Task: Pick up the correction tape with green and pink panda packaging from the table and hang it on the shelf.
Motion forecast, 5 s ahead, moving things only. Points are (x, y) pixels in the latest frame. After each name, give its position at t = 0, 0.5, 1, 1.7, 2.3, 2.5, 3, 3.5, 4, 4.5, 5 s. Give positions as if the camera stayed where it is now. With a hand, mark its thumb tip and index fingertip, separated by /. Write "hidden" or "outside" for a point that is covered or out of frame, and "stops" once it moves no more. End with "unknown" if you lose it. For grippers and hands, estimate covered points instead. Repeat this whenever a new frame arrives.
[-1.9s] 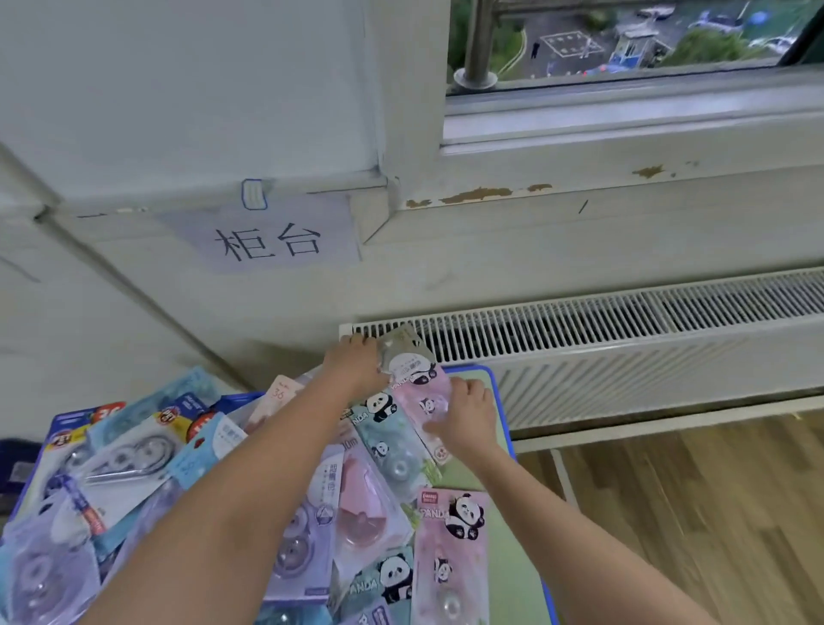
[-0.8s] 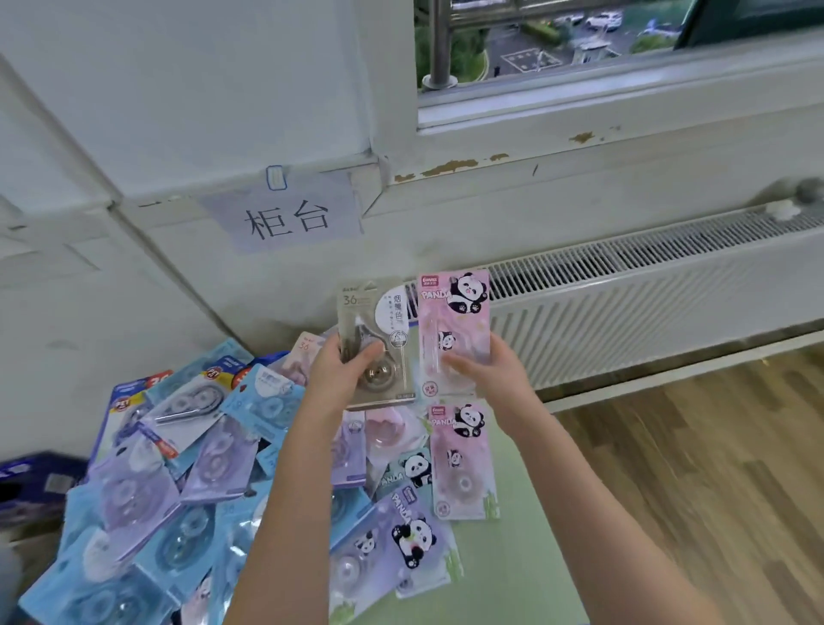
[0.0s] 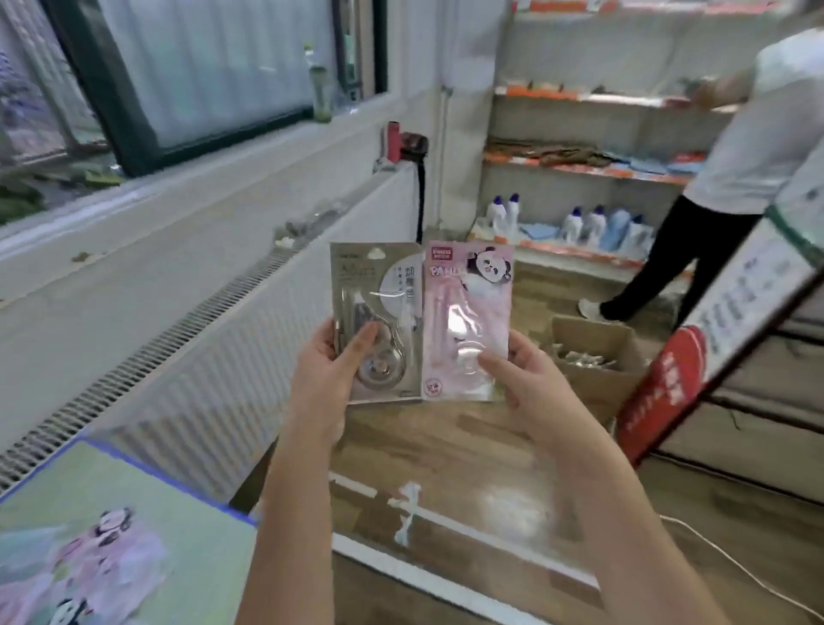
gray-green correction tape pack: (377, 322) outside outside outside outside outside outside outside outside outside outside
pink panda correction tape pack: (466, 321) outside outside outside outside outside outside outside outside outside outside
left hand: (383, 328)/(377, 314) outside outside outside outside outside outside outside outside outside outside
right hand: (477, 361)/(466, 341) outside outside outside outside outside outside outside outside outside outside

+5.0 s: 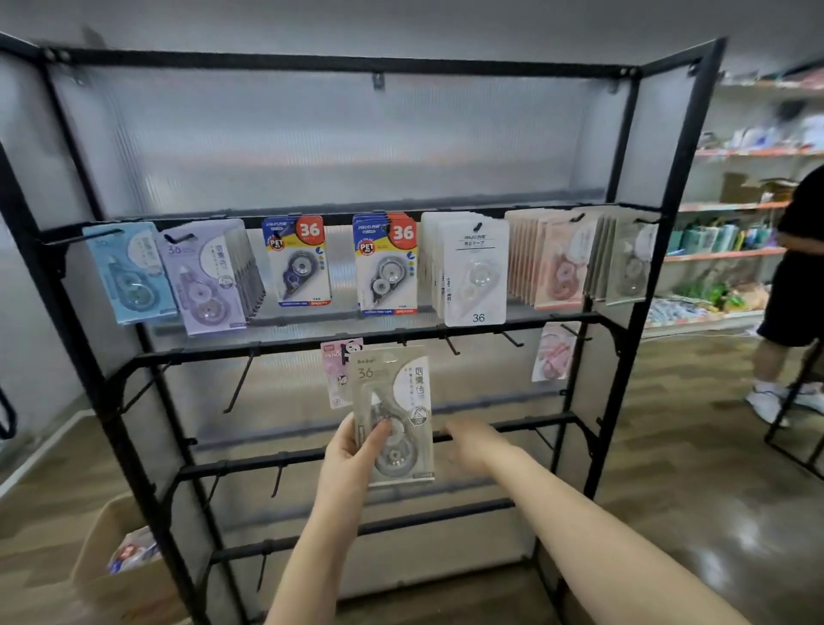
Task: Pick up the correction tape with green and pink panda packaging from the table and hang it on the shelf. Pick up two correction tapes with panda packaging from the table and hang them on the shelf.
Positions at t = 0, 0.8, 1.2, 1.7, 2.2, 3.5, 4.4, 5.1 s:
gray-green correction tape pack: (393, 415) (556, 348) (635, 288) (655, 262) (657, 260) (633, 260) hidden hidden
left hand: (392, 426)/(391, 409) (554, 355)/(554, 339) (634, 292)/(634, 278) (657, 266)/(656, 263) (662, 266)/(657, 263) (477, 375)/(458, 361) unknown
right hand: (450, 447)/(446, 430) (556, 389)/(556, 386) (639, 339)/(640, 332) (670, 327)/(662, 313) (658, 329)/(650, 320) (507, 359)/(490, 352) unknown

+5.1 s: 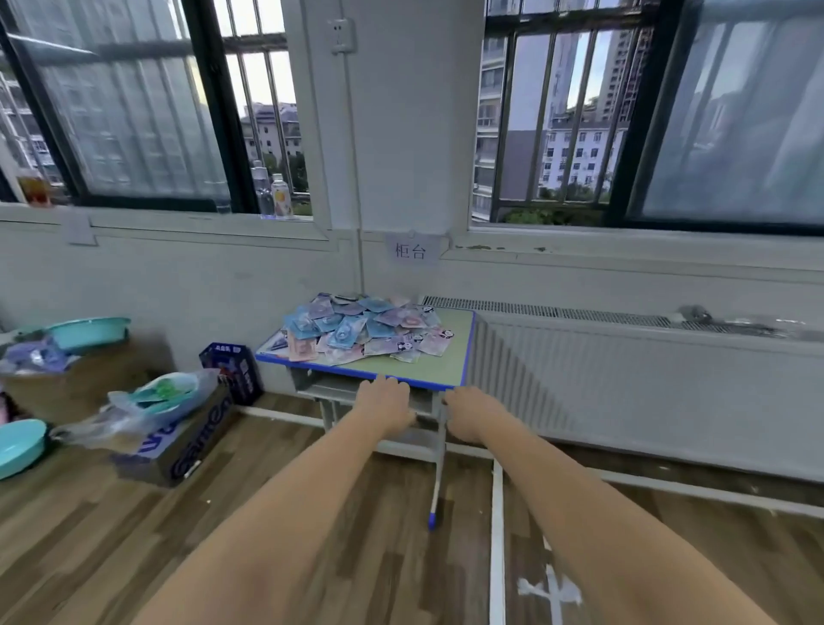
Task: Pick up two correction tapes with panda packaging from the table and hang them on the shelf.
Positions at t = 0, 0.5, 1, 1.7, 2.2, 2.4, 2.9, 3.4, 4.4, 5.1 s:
pink panda correction tape pack: (435, 341) (435, 341) (435, 341) (435, 345) (440, 358) (440, 350) (470, 295) (570, 343) hidden hidden
purple panda correction tape pack: hidden (404, 342) (404, 342) (404, 342) (406, 341) (401, 335) (442, 280) (537, 307) hidden hidden
left hand: (414, 409)/(400, 391) (390, 349)/(381, 343) (394, 341)/(390, 335) (400, 342)/(396, 341) (404, 343)/(399, 333) (406, 335)/(401, 336) (448, 280)/(443, 284) (550, 291)/(548, 302) unknown
right hand: (450, 415)/(448, 397) (420, 358)/(422, 349) (436, 344)/(443, 342) (431, 346)/(445, 349) (431, 361)/(451, 371) (433, 357)/(439, 362) (465, 307)/(472, 310) (555, 374)/(586, 376) unknown

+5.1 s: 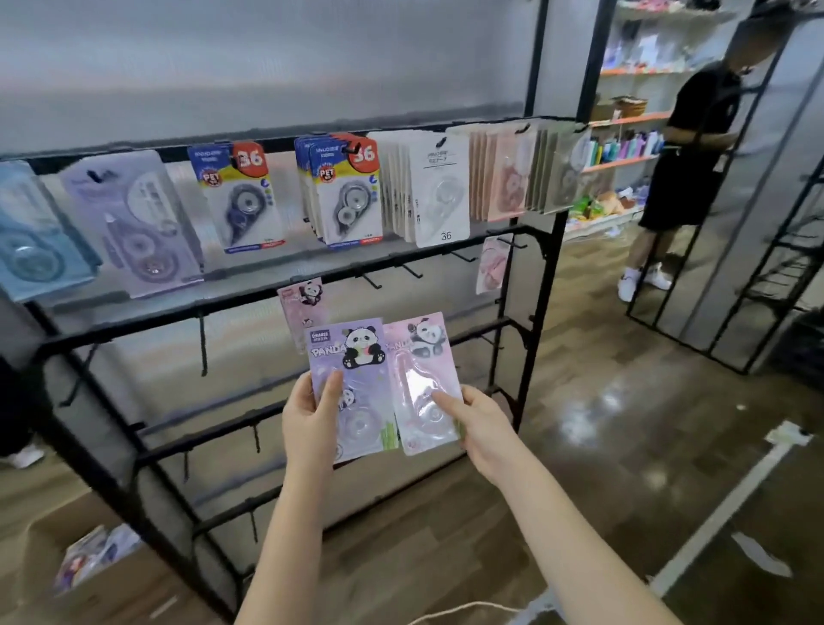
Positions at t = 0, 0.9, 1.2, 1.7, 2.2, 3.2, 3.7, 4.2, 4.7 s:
pink panda correction tape pack: (424, 383) (323, 324) (306, 308) stops
purple panda correction tape pack: (352, 389) (277, 343) (277, 338) (282, 347) (338, 356) (381, 321) (384, 308) (365, 289) (364, 297)
left hand: (339, 371)/(345, 381) (260, 326)/(267, 328) (261, 324)/(269, 329) (270, 336)/(276, 334) (330, 342)/(333, 345) (372, 308)/(369, 311) (379, 308)/(380, 313) (363, 289)/(361, 297) (373, 375)/(352, 377)
right hand: (431, 394)/(430, 394) (332, 338)/(332, 337) (315, 326)/(318, 335) (319, 345)/(327, 353) (397, 373)/(390, 361) (430, 359)/(421, 347) (416, 360)/(411, 356) (413, 353)/(409, 348) (396, 378)/(391, 374)

